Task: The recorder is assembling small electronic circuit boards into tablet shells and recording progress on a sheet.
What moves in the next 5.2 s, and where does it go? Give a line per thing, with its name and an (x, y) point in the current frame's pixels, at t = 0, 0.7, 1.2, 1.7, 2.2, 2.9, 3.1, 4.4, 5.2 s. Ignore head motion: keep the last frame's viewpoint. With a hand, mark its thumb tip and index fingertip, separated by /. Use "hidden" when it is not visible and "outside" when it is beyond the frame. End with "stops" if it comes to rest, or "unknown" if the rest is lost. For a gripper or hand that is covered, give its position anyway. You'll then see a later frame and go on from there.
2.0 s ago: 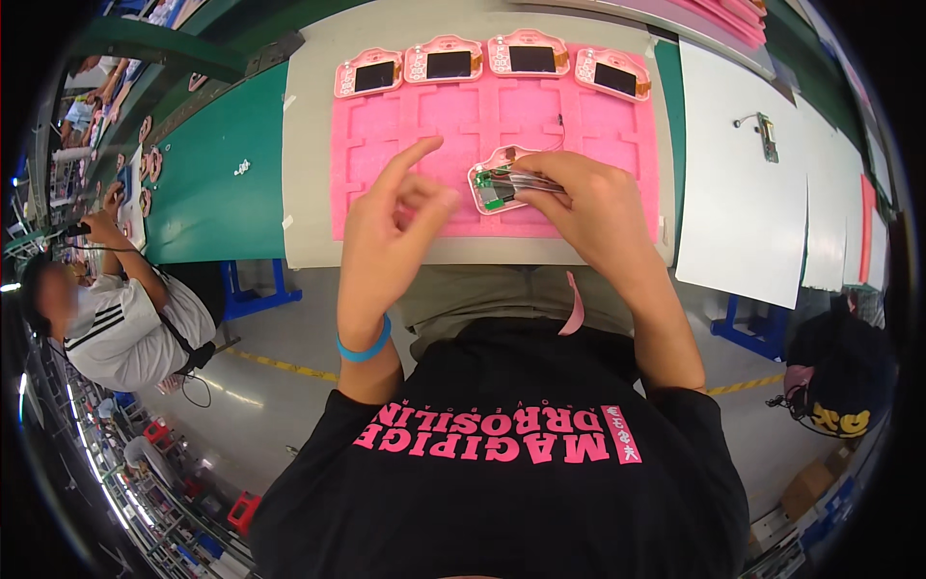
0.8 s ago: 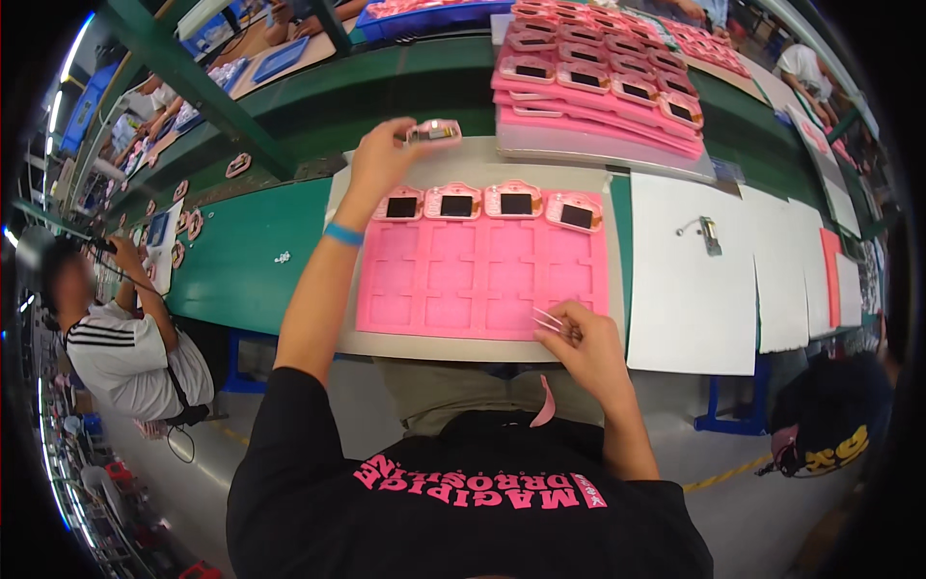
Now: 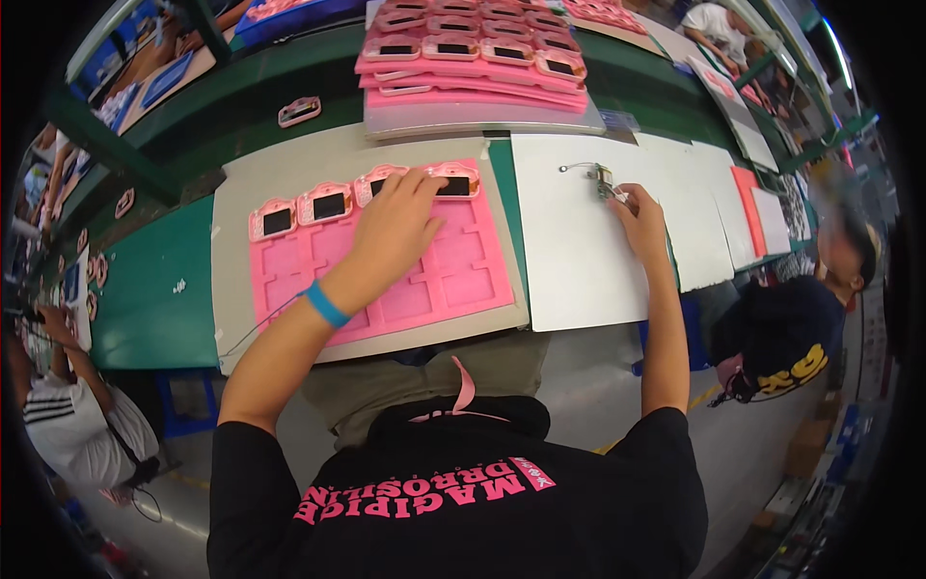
pink tablet shell with screen: (453, 182) (430, 286) (430, 286) (430, 286) (430, 286) (430, 286) (430, 286) (430, 286) (407, 288)
green circuit board with battery and wire: (603, 182) (480, 318) (396, 322) (433, 268) (415, 276) (404, 302) (404, 301) (413, 298) (405, 293)
metal tweezers: (621, 198) (513, 355) (500, 368) (485, 324) (454, 325) (444, 320) (443, 319) (441, 306) (432, 285)
left hand: (433, 217)/(440, 190) (430, 339)/(436, 324) (396, 311)/(416, 319) (441, 277)/(436, 274) (428, 289)/(426, 274) (414, 312)/(419, 298) (418, 311)/(425, 299) (394, 259)/(426, 284) (412, 314)/(388, 268)
right hand: (611, 204)/(614, 193) (484, 355)/(493, 335) (469, 373)/(461, 357) (489, 331)/(475, 336) (454, 321)/(446, 336) (449, 334)/(451, 343) (450, 334)/(456, 341) (447, 304)/(429, 281) (447, 285)/(422, 269)

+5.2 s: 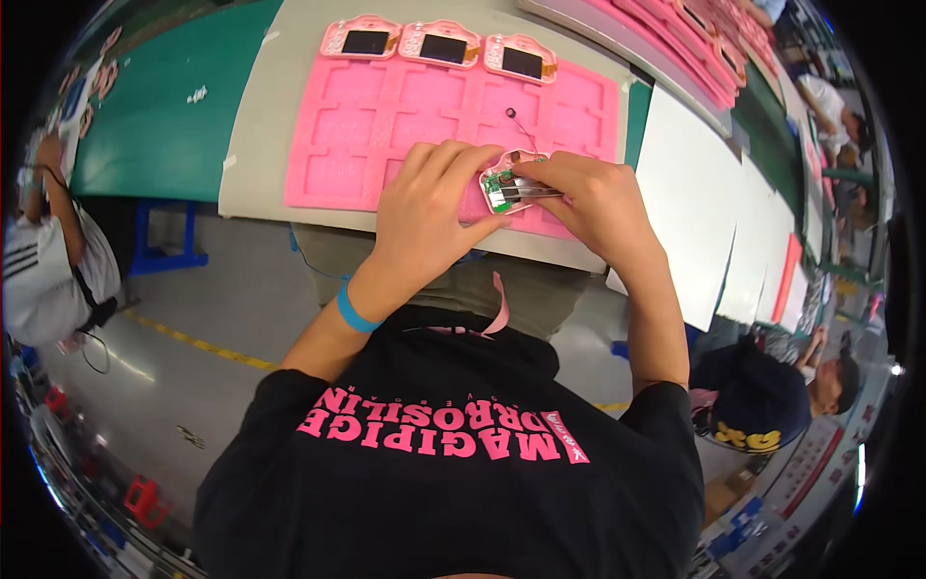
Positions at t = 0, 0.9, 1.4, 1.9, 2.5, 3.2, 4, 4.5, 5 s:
pink tablet shell with screen: (517, 182) (491, 203) outside outside stops
green circuit board with battery and wire: (511, 187) (492, 206) outside outside stops
metal tweezers: (532, 190) (618, 207) (626, 279) hidden hidden (641, 241) (641, 236) (681, 223) (557, 181)
left hand: (495, 212)/(499, 149) (473, 217)/(465, 159) outside (491, 231)/(633, 184) (617, 159)/(678, 155) (527, 241)/(550, 242) (531, 311)/(436, 299) (726, 254)/(665, 250) (542, 292)/(537, 294)
right hand: (547, 198)/(530, 168) (592, 214)/(606, 202) (612, 276)/(614, 273) (649, 265)/(647, 269) (612, 247)/(656, 217) (625, 247)/(644, 220) (633, 247)/(644, 221) (654, 216)/(647, 204) (535, 181)/(520, 191)

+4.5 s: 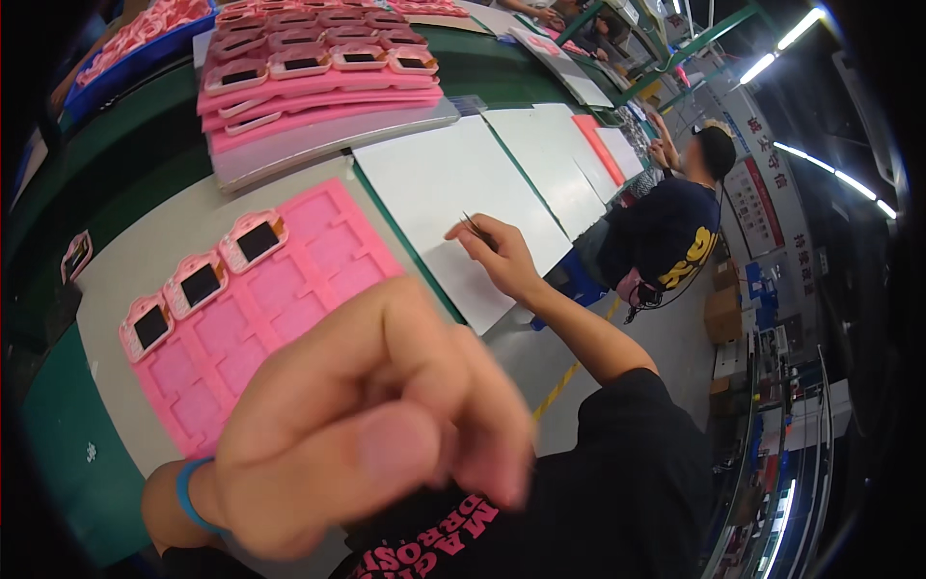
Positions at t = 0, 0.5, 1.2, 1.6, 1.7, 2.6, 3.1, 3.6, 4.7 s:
metal tweezers: (477, 232) (363, 307) (349, 316) (348, 315) (350, 316) (349, 329) stops
left hand: (449, 398)/(405, 442) (435, 381)/(433, 385) (416, 382)/(416, 380) unknown
right hand: (454, 249)/(441, 245) (349, 324)/(347, 339) (345, 340)/(339, 344) (342, 339)/(337, 346) (342, 340)/(337, 346) (349, 347)/(336, 352) (366, 353)/(353, 356) (360, 353)/(345, 353) (352, 349)/(337, 342)

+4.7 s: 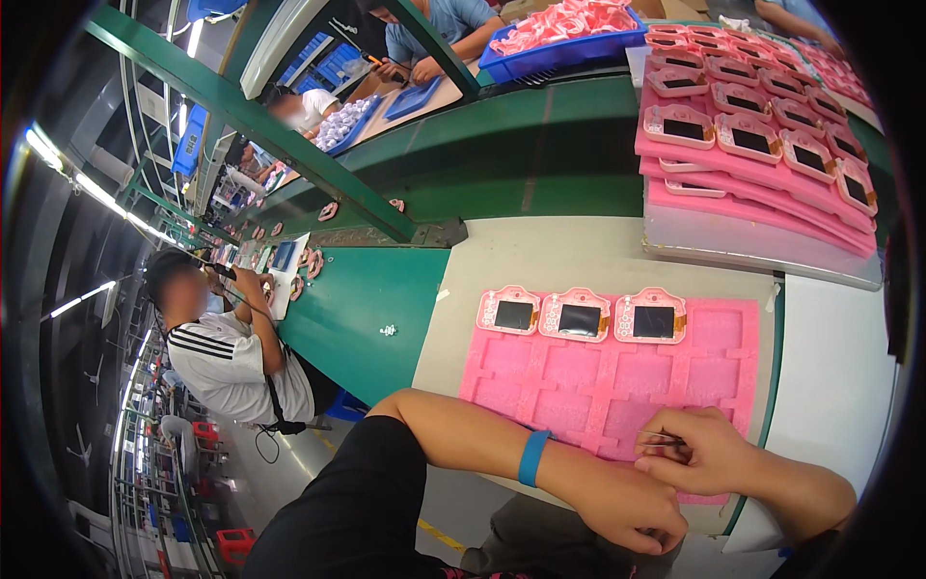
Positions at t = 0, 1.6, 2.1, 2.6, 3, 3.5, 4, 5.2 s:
metal tweezers: (663, 447) (661, 444) (658, 444) (659, 442) (648, 449) (620, 429) (613, 418) (623, 424)
left hand: (653, 547)/(651, 552) (650, 546)/(649, 550) (650, 547)/(648, 550) (649, 545)/(647, 549) (644, 550)/(646, 553) (628, 541)/(637, 544) stops
right hand: (646, 468)/(644, 451) (645, 463)/(644, 452) (645, 464)/(643, 452) (644, 462)/(643, 450) (634, 463)/(633, 450) (634, 446)/(623, 439) (627, 440)/(613, 436) (625, 447)/(615, 442)

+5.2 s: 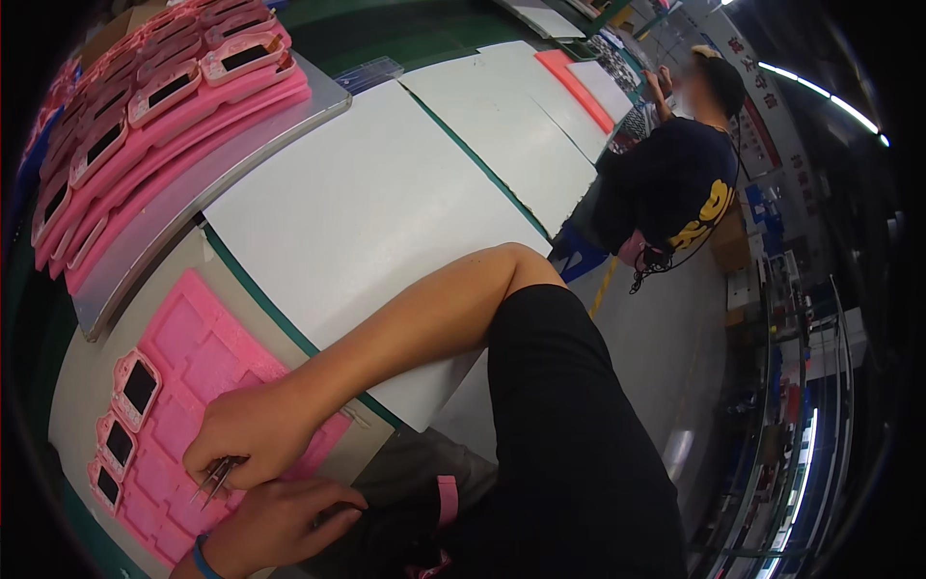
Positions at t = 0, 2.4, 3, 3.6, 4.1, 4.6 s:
metal tweezers: (216, 476) (218, 480) (198, 479) (185, 464) stops
right hand: (238, 487)/(231, 491) (226, 490)/(232, 488) (218, 485)/(217, 485) (207, 477)/(192, 466) (207, 471)/(199, 459) (216, 481)/(202, 471)

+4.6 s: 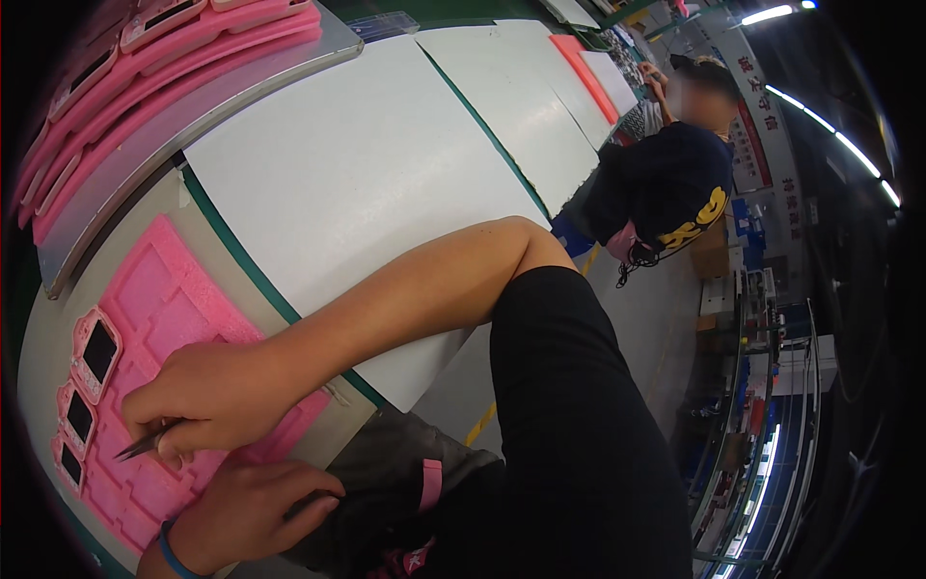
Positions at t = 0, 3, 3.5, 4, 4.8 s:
metal tweezers: (145, 441) (143, 434) (150, 432) (138, 424) (131, 436)
right hand: (182, 463)/(167, 450) (172, 447)/(174, 448) (173, 442)/(182, 436) (173, 446)/(176, 443) (166, 457)/(176, 440)

